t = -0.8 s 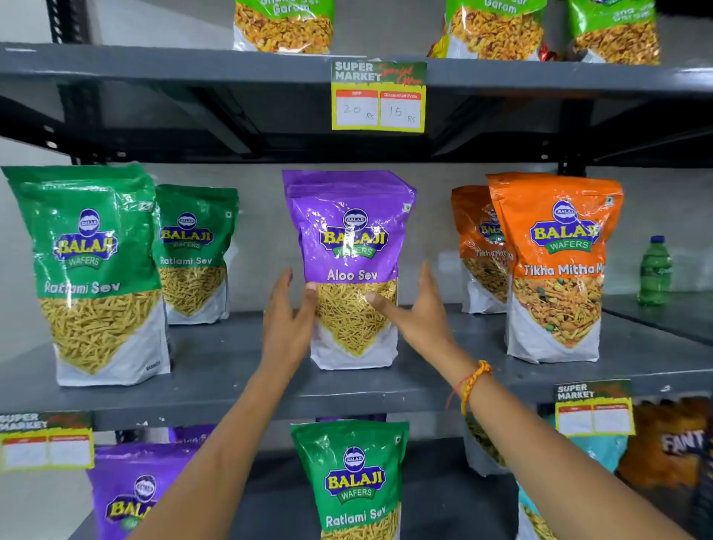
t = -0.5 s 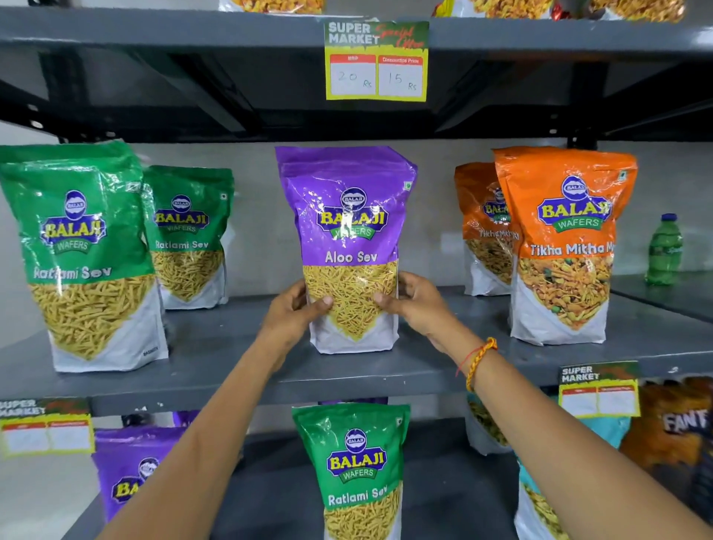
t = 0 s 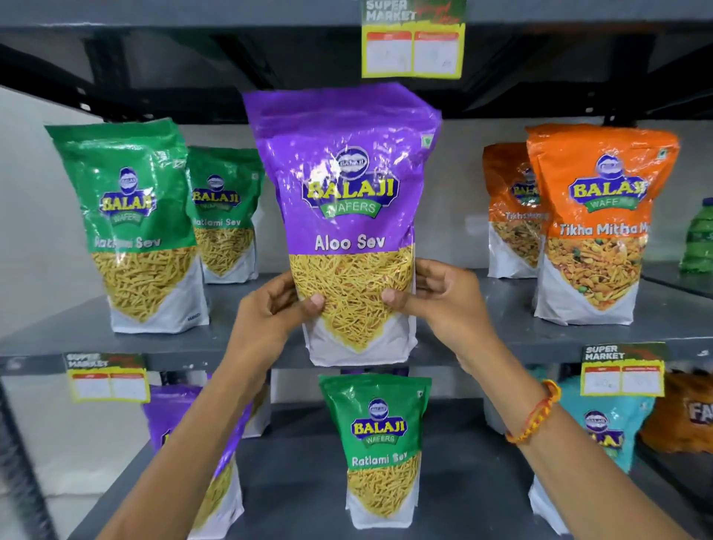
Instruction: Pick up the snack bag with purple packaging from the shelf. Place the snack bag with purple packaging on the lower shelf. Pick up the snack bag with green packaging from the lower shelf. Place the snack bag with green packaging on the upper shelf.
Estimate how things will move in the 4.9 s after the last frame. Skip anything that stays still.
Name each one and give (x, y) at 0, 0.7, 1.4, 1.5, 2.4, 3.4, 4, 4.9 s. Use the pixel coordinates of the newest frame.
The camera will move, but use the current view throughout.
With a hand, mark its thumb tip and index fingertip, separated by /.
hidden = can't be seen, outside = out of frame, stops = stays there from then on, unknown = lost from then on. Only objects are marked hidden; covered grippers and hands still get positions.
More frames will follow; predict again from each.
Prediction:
purple Balaji Aloo Sev snack bag: (349, 228) (275, 488) (282, 455) stops
green Balaji Ratlami Sev snack bag: (379, 449) (379, 449) (379, 449) (379, 449) (379, 440) (390, 320) (378, 228) (372, 225)
left hand: (323, 299)/(321, 273) outside (267, 506)/(257, 473) (270, 504)/(256, 470) (366, 505)/(356, 485) (369, 431)/(356, 384) (355, 285)/(358, 275) (356, 305)/(354, 289)
right hand: (381, 297)/(389, 266) outside/(317, 519) (302, 493)/(308, 469) (301, 492)/(309, 462) (400, 476)/(400, 462) (432, 394)/(432, 377) (403, 264)/(403, 264) (387, 285)/(396, 279)

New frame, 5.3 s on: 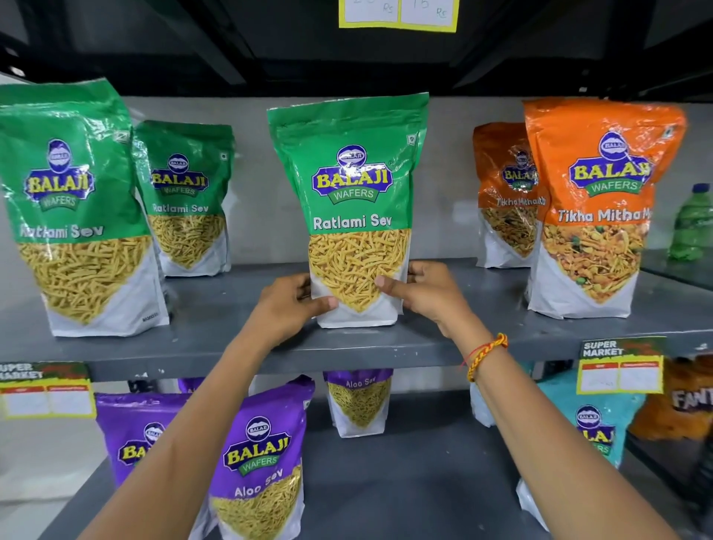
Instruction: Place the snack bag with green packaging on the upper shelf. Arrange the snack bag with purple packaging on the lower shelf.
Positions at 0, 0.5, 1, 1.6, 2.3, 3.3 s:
purple Balaji Aloo Sev snack bag: (261, 468) (261, 468) (258, 465) (323, 444) (371, 442) (369, 453)
green Balaji Ratlami Sev snack bag: (354, 213) (351, 240) stops
left hand: (337, 302)/(332, 284) (309, 327)/(299, 302) outside (313, 500)/(297, 483) (364, 487)/(344, 464) (356, 503)/(342, 480)
right hand: (373, 278)/(381, 272) (355, 287)/(359, 285) (302, 517)/(321, 474) (344, 490)/(341, 472) (384, 499)/(388, 472) (384, 515)/(391, 493)

